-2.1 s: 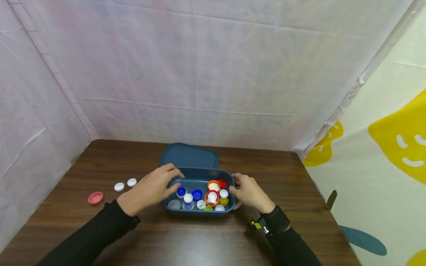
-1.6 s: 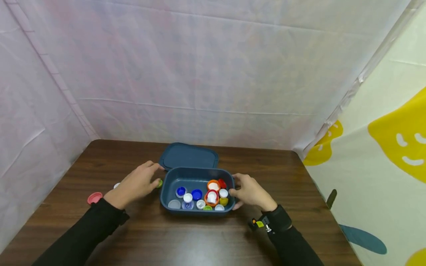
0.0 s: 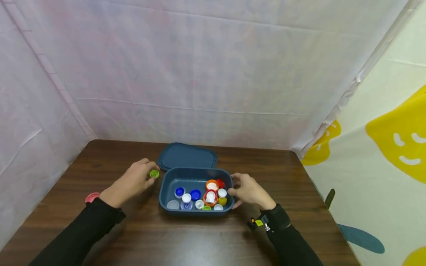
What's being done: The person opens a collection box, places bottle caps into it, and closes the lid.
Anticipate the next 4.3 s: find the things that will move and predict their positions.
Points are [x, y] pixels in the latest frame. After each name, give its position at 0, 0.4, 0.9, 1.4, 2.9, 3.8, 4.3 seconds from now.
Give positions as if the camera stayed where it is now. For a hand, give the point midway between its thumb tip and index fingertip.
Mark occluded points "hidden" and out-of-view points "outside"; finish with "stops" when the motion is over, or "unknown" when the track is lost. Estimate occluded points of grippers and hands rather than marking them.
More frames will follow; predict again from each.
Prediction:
green bottle cap: [154, 174] [169, 177] [182, 194] [187, 187] stops
pink-red bottle cap: [92, 198] [92, 198] [92, 198] [92, 198] [100, 195] [142, 176] [179, 190]
left hand: [158, 176] [172, 179] [184, 194] [178, 185] [103, 194] [147, 178] [183, 188]

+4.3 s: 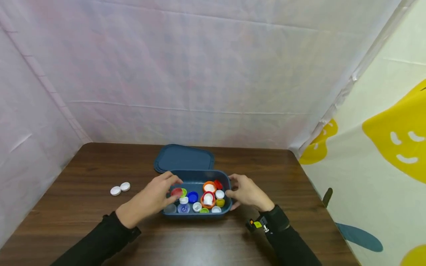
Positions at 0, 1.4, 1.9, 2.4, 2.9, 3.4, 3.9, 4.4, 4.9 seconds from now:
pink-red bottle cap: [176, 193] [168, 198] stops
white bottle cap: [116, 191] hidden [117, 190] [117, 190] [130, 182] [156, 182] [178, 193] stops
left hand: [180, 191] [127, 185] [122, 189] [120, 188] [135, 181] [162, 184] [182, 193] [178, 190] [163, 181]

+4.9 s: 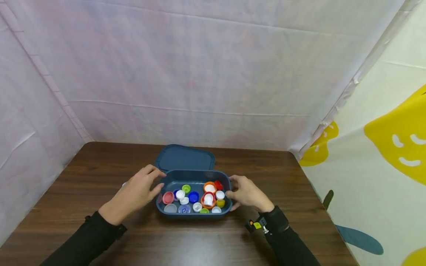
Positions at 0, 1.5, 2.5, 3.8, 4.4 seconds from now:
white bottle cap: [124, 184] [126, 189] [163, 180] [193, 196] [193, 196]
left hand: [164, 181] [130, 190] [168, 183] [167, 179] [162, 183]

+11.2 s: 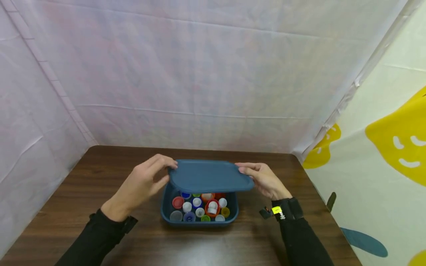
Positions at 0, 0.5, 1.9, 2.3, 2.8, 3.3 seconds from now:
blue plastic lid: [210, 176] [206, 186] [201, 200] [202, 200] [202, 200] hidden
left hand: [171, 170] [171, 177] [170, 192] [183, 188] [202, 195] unknown
right hand: [237, 166] [237, 172] [229, 187] [222, 184] [210, 189] unknown

